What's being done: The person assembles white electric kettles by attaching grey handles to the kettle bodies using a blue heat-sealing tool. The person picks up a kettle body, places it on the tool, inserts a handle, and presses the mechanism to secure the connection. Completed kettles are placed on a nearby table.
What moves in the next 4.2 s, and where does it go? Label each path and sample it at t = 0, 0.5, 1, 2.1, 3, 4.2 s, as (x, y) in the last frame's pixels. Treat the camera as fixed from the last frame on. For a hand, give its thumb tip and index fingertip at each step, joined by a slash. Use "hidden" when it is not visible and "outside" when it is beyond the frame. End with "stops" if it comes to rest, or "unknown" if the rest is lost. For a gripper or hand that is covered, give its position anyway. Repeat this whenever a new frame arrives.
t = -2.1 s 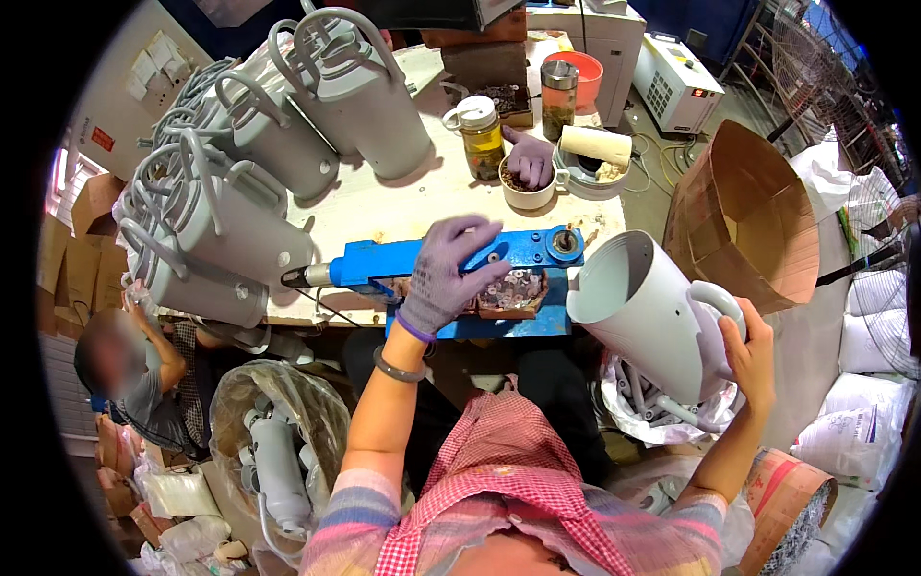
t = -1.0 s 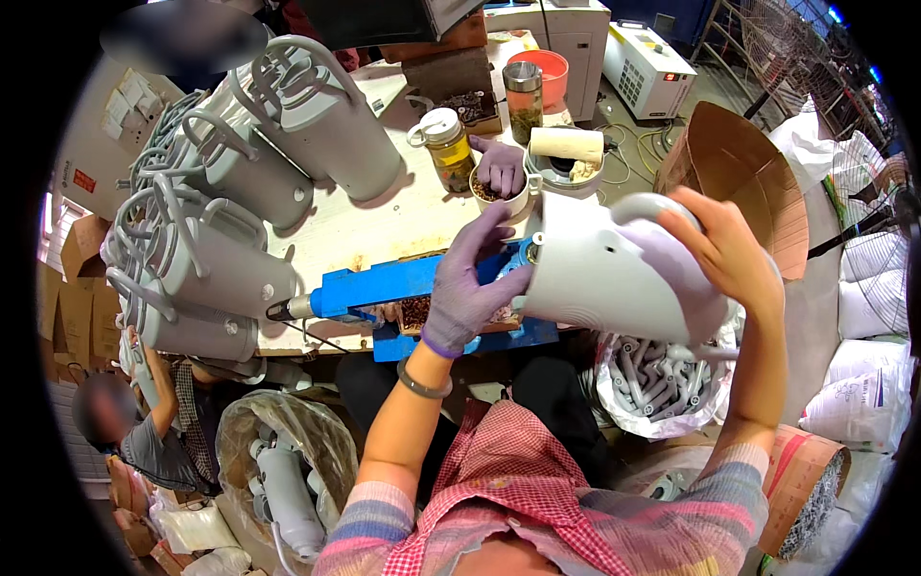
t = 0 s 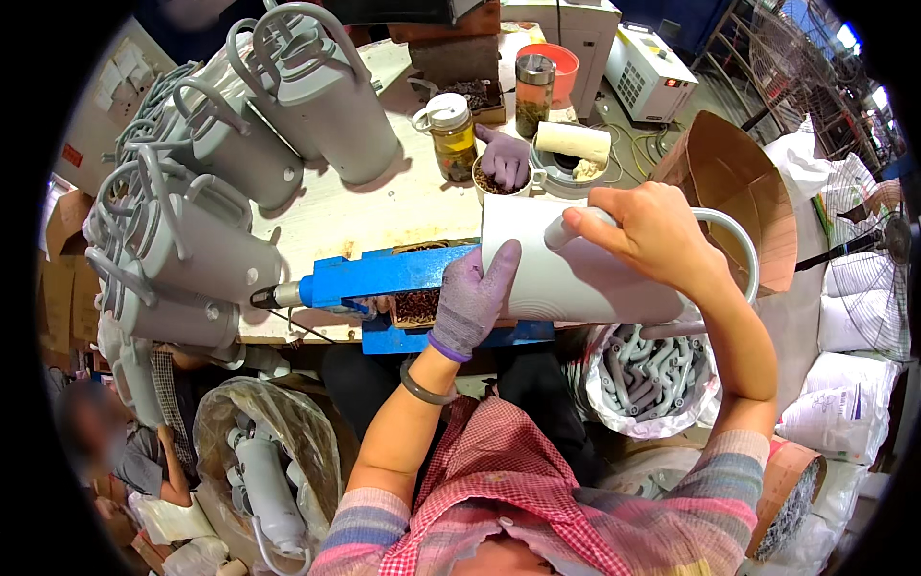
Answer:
grey kettle body: (583, 266) (576, 263) (580, 268) (543, 423) (504, 408) (183, 467)
round grey kettle base: hidden hidden hidden hidden (668, 444) (246, 476)
left hand: (515, 244)/(519, 253) (519, 251)/(527, 258) (517, 244)/(525, 256) (475, 389)/(488, 366) (387, 404)/(401, 379) (135, 467)/(111, 443)
right hand: (572, 219)/(612, 227) (573, 234)/(617, 233) (567, 231)/(612, 227) (697, 502)/(698, 505) (634, 490)/(685, 448) (314, 367)/(309, 349)

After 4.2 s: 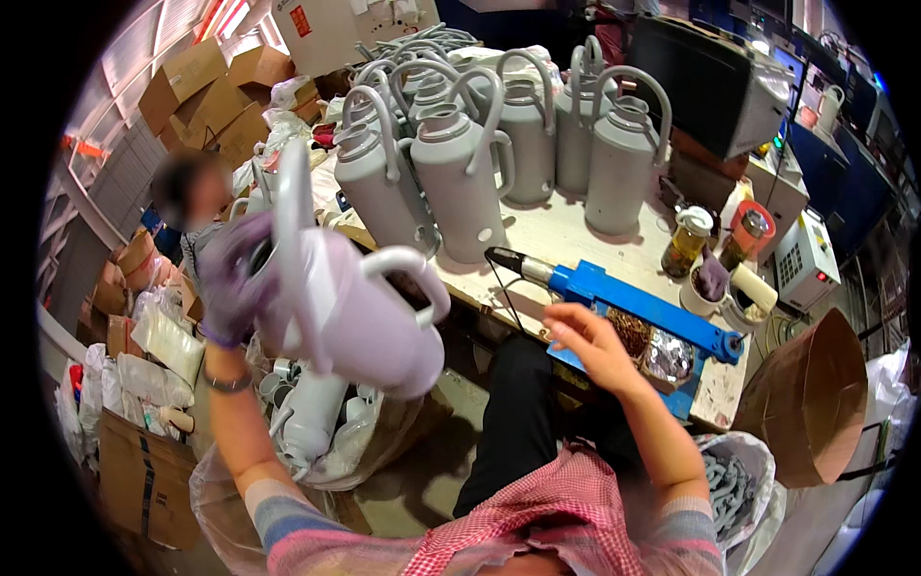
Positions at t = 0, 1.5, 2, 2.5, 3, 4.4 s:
grey kettle body: (622, 166) (633, 281) (695, 471) (760, 464) (735, 459) (723, 462)
left hand: (282, 260)/(275, 217) (541, 323)/(538, 300) (611, 358)/(613, 351) (622, 342)/(623, 335) (666, 346)/(669, 334) (652, 374)/(650, 366)
right hand: (555, 325)/(545, 313) (836, 320)/(800, 320) (798, 504)/(794, 489) (783, 533)/(783, 515) (774, 527)/(774, 511) (772, 532)/(773, 515)

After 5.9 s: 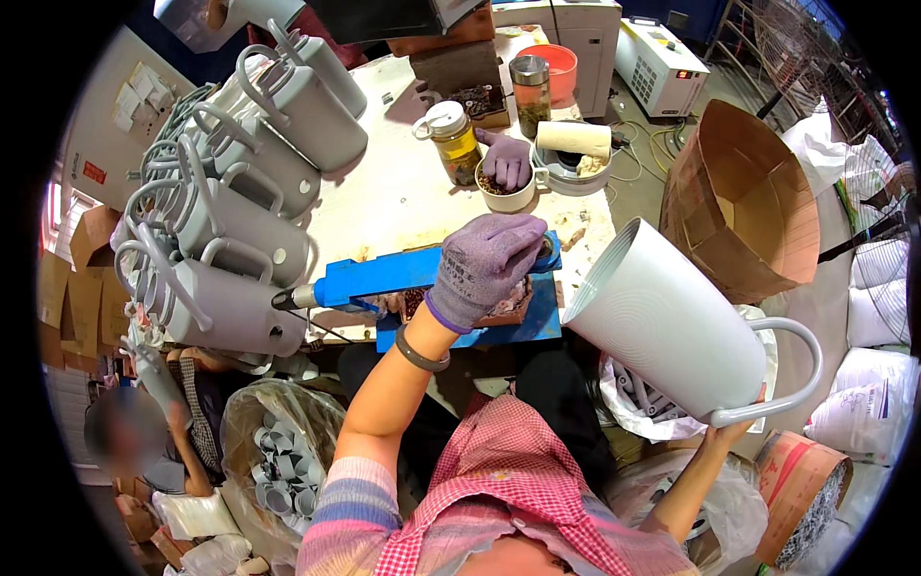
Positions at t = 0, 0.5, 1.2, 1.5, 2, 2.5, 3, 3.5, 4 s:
grey kettle body: (669, 324) (684, 291) (471, 261) (474, 262) (476, 271) (456, 264) (474, 259) (466, 266) (466, 264)
grey side handle: hidden hidden hidden hidden hidden (687, 382) (690, 381) (440, 125) (421, 166)
left hand: (535, 244)/(542, 221) (534, 252)/(516, 189) (360, 298)/(380, 306) (375, 309)/(387, 314) (360, 304)/(362, 289) (352, 297)/(351, 284) (370, 292)/(371, 282) (391, 283)/(387, 277) (400, 289)/(396, 283)
right hand: (761, 391)/(757, 371) (804, 333)/(791, 306) (620, 246)/(612, 222) (618, 252)/(609, 224) (640, 362)/(646, 368) (663, 389)/(672, 369) (682, 403)/(692, 382) (465, 119)/(511, 172) (419, 167)/(485, 202)

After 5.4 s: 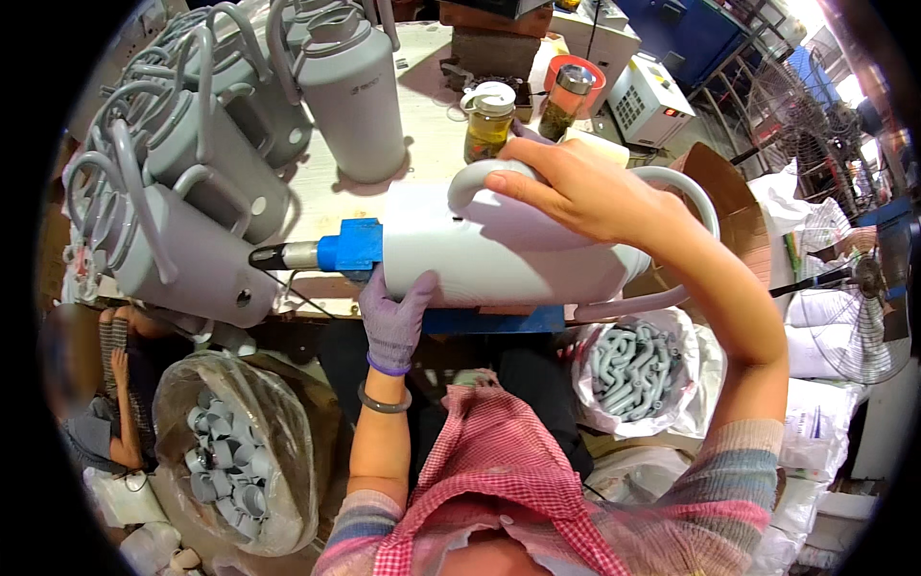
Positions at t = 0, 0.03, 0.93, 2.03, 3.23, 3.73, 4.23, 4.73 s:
grey kettle body: (507, 252) (506, 248) (651, 311) (647, 301) (636, 321) (633, 312) (643, 302) (655, 300)
grey side handle: (501, 173) (502, 169) (706, 292) (690, 287) (695, 311) (693, 305) (700, 291) (707, 289)
left hand: (423, 270)/(407, 251) (407, 273)/(387, 251) (448, 288)/(440, 279) (592, 254)/(580, 224) (477, 249)/(479, 228) (476, 271)/(466, 227) (565, 248)/(572, 230) (595, 246)/(603, 227)
right hand: (498, 181)/(515, 170) (511, 176)/(520, 165) (715, 298)/(712, 308) (697, 299)/(697, 297) (701, 324)/(701, 321) (702, 318)/(699, 320) (709, 299)/(707, 312) (711, 292)/(714, 302)

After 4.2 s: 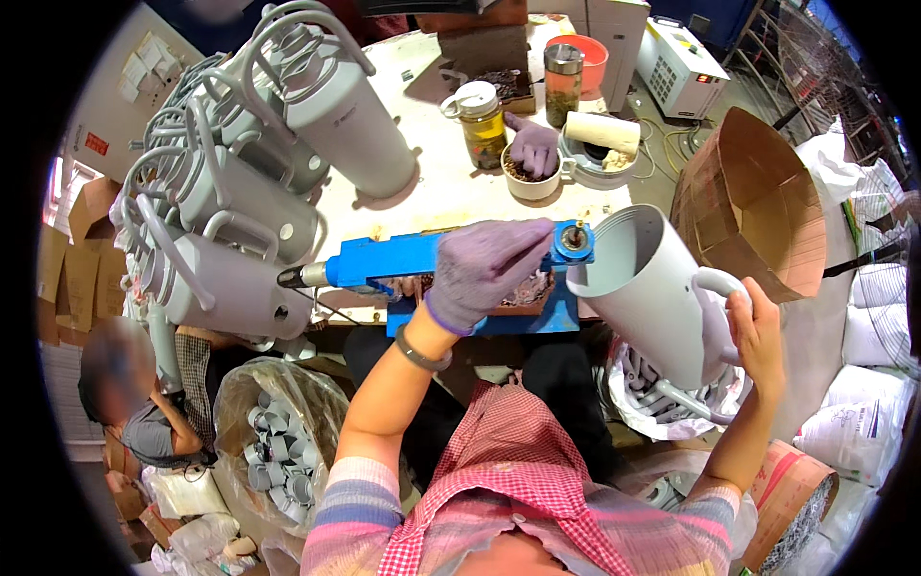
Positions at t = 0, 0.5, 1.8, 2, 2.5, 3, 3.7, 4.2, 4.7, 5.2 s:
grey kettle body: (658, 298) (667, 297) (602, 252) (602, 254) (600, 255) (601, 251) (596, 243) (592, 243) (586, 237) (583, 239)
grey side handle: (724, 284) (728, 282) (618, 205) (618, 206) (619, 206) (632, 206) stops
left hand: (539, 249)/(543, 230) (577, 243)/(582, 222) (542, 245)/(544, 253) (545, 248)/(550, 253) (547, 247)/(557, 253) (553, 239)/(564, 250) (555, 248)/(569, 248) (561, 250)/(572, 251) (567, 252)/(572, 256) (564, 249)/(572, 259)
right hand: (734, 293)/(734, 308) (731, 285)/(739, 297) (595, 199)/(630, 212) (595, 204)/(631, 213) (596, 206)/(636, 211) (608, 200)/(642, 209) (609, 208)/(645, 212) (610, 202)/(646, 209) (618, 209)/(649, 212) (607, 208)/(647, 212)

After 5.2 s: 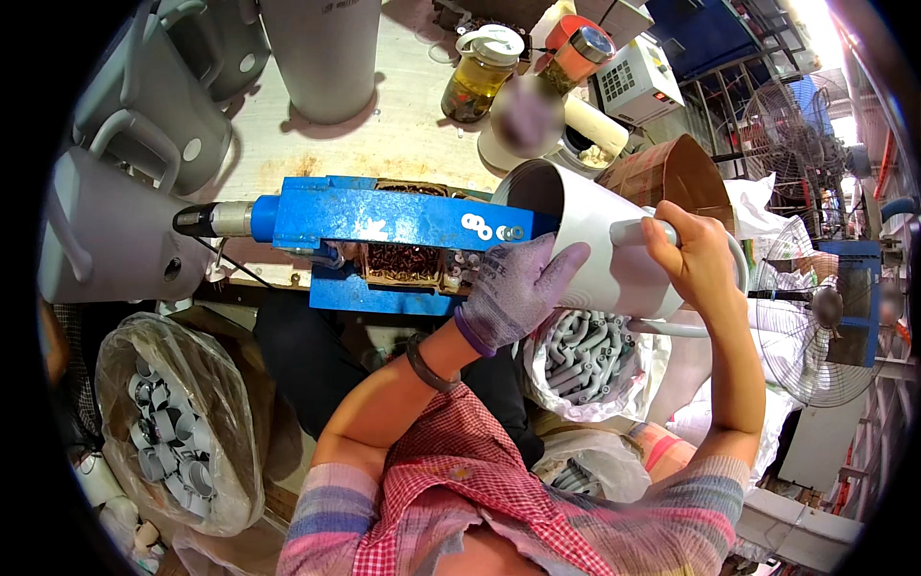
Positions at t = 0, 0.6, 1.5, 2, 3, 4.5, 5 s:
grey kettle body: (597, 242) (640, 281) (470, 403) (501, 382) (426, 485) (205, 511) hidden
grey side handle: (655, 230) (693, 261) (487, 341) (502, 330) (363, 381) (311, 534) hidden
round grey kettle base: hidden hidden hidden hidden (569, 491) (254, 453) hidden
left hand: (583, 251)/(573, 257) (550, 315)/(546, 249) (399, 386)/(397, 364) (428, 409)/(428, 382) (278, 421)/(290, 404) unknown
right hand: (640, 224)/(661, 234) (705, 253)/(684, 266) (570, 465)/(581, 467) (572, 464)/(581, 467) (554, 549)/(579, 504) (209, 354)/(217, 345) unknown

